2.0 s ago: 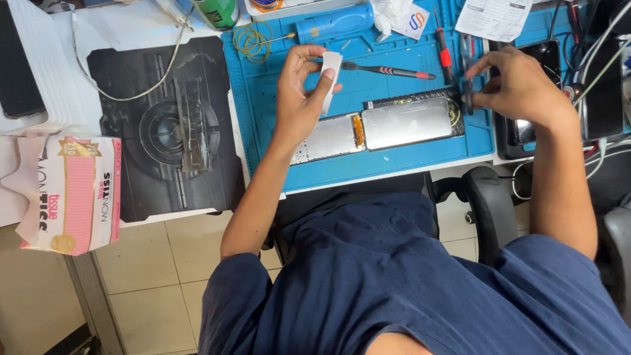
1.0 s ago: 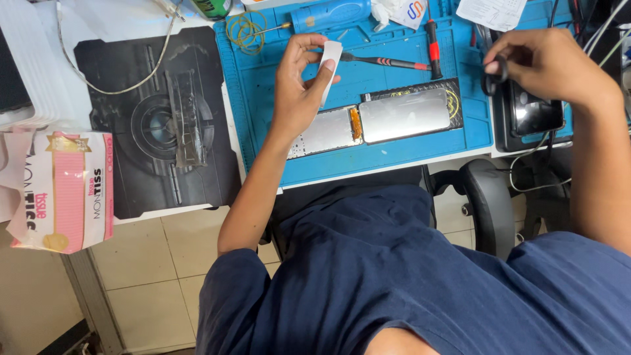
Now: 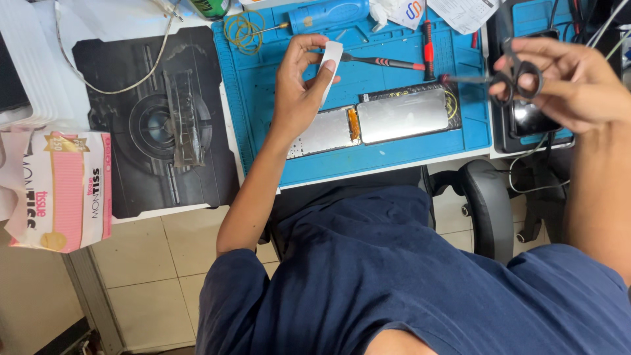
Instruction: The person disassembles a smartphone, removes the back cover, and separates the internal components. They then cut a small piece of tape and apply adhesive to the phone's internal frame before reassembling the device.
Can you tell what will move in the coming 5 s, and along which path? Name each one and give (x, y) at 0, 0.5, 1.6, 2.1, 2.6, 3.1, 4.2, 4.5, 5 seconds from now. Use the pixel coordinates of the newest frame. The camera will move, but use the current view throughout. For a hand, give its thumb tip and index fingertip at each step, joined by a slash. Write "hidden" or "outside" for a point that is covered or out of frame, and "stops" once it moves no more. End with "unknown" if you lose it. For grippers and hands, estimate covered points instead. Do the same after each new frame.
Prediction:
black-handled scissors: (514, 73) (525, 42) (478, 66) (519, 37) (529, 25) (517, 27) (403, 63) (394, 69) (390, 78)
thin silver screwdriver with red cap: (467, 79) (519, 25) (491, 29) (463, 18) stops
left hand: (334, 61)/(327, 42) (335, 63)/(328, 43) (335, 63)/(329, 43) (334, 63)/(328, 43) (333, 62)/(326, 42) (334, 63)/(328, 43) (335, 61)/(326, 39) (337, 65)/(327, 40) (343, 73)/(334, 47)
right hand: (524, 77)/(513, 47) (512, 57)/(527, 43) (480, 96)/(486, 65) (505, 57)/(517, 32) (546, 38)/(519, 23) (531, 50)/(503, 24) (410, 96)/(406, 52) (394, 117)/(391, 68) (414, 97)/(384, 73)

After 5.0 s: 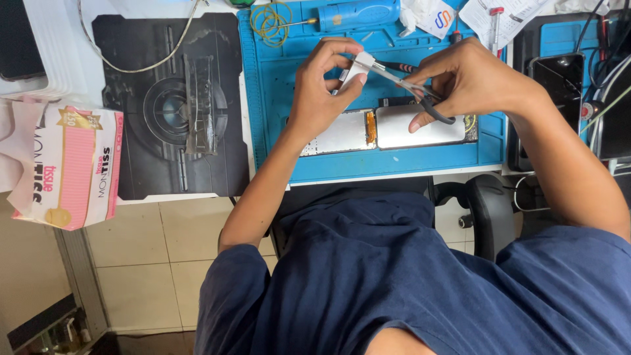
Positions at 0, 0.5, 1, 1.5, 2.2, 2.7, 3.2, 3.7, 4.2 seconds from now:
black-handled scissors: (410, 88) (410, 87) (410, 86) (409, 87) (409, 88) (412, 89) (410, 78) (413, 75) (441, 65)
small piece of white tape: hidden hidden hidden hidden hidden hidden hidden (372, 55) (363, 43)
left hand: (364, 78)/(359, 52) (365, 80)/(361, 54) (366, 82)/(361, 56) (366, 81)/(362, 55) (366, 81)/(362, 55) (368, 83)/(362, 57) (368, 85)/(356, 39) (367, 88)/(370, 50) (369, 90)/(363, 38)
right hand: (431, 109)/(405, 83) (419, 122)/(401, 84) (418, 123)/(400, 83) (417, 122)/(400, 83) (415, 121)/(400, 84) (423, 107)/(403, 79) (420, 118)/(409, 70) (427, 108)/(412, 67) (443, 105)/(450, 55)

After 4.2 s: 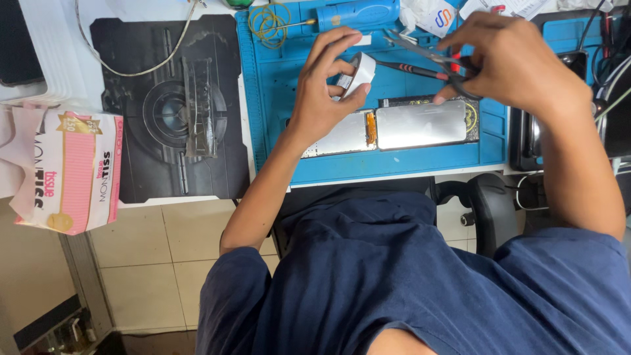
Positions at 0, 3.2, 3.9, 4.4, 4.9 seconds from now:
small piece of white tape: (363, 40) (311, 85) (316, 88) (343, 113) (350, 115)
left hand: (369, 87)/(363, 36) (301, 83)/(283, 69) (310, 87)/(286, 68) (335, 110)/(311, 86) (342, 115)/(317, 91)
right hand: (444, 102)/(451, 51) (238, 46)/(229, 81) outside (367, 111)/(370, 108) (357, 118)/(359, 124)

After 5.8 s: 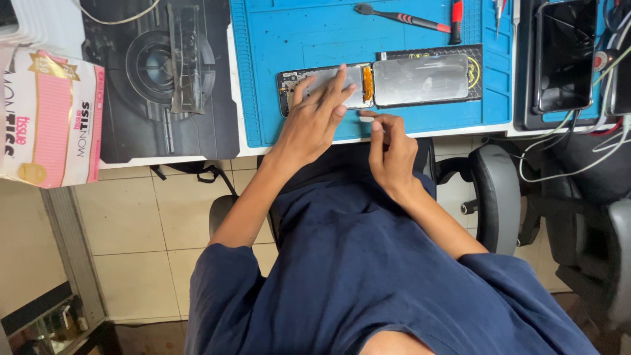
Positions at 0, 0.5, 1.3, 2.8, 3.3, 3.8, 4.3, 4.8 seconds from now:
small piece of white tape: (366, 118) (365, 116) (354, 115) (332, 95) stops
left hand: (345, 105)/(344, 66) (339, 118)/(343, 71) (309, 102)/(310, 62) (281, 82)/(289, 75) (289, 86)/(296, 80) (313, 109)/(321, 100) (315, 112)/(323, 100) (316, 113)/(325, 100)
right hand: (375, 122)/(379, 123) (374, 120)/(379, 121) (362, 121)/(363, 119) (342, 100)/(346, 100) stops

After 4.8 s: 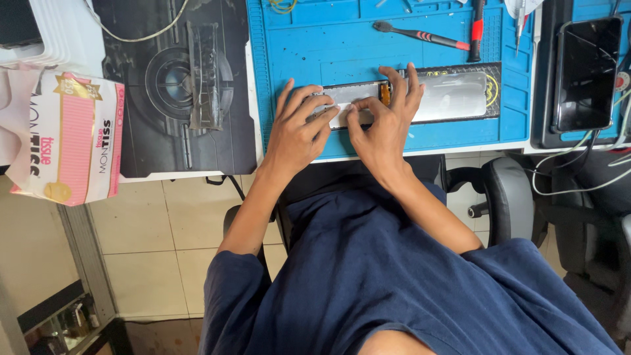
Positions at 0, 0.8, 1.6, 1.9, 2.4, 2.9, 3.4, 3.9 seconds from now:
left hand: (327, 122)/(337, 109) (328, 122)/(336, 109) (325, 122)/(331, 106) (325, 122)/(329, 105) (330, 134)/(337, 117) (338, 132)/(335, 109) (350, 143)/(342, 106) (349, 145)/(339, 110)
right hand: (352, 111)/(357, 109) (361, 107)/(367, 105) (338, 138)/(343, 111) (337, 140)/(341, 113) (344, 134)/(349, 109) (340, 141)/(346, 110) (341, 138)/(349, 107) (344, 137)/(346, 113)

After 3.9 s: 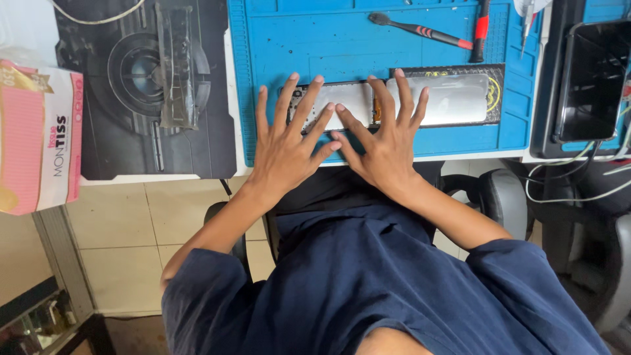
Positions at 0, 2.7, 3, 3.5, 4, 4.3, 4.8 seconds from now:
black adhesive tube: hidden outside (425, 36) (411, 80) (394, 84) (397, 87) (392, 78)
left hand: (341, 143)/(331, 105) outside outside (422, 8)/(423, 13) (395, 35)/(401, 36) (396, 35)/(399, 38) (390, 26)/(406, 11)
right hand: (336, 133)/(338, 108) outside outside (463, 13)/(467, 1) (422, 42)/(416, 19) (419, 36)/(416, 23) (432, 33)/(432, 14)

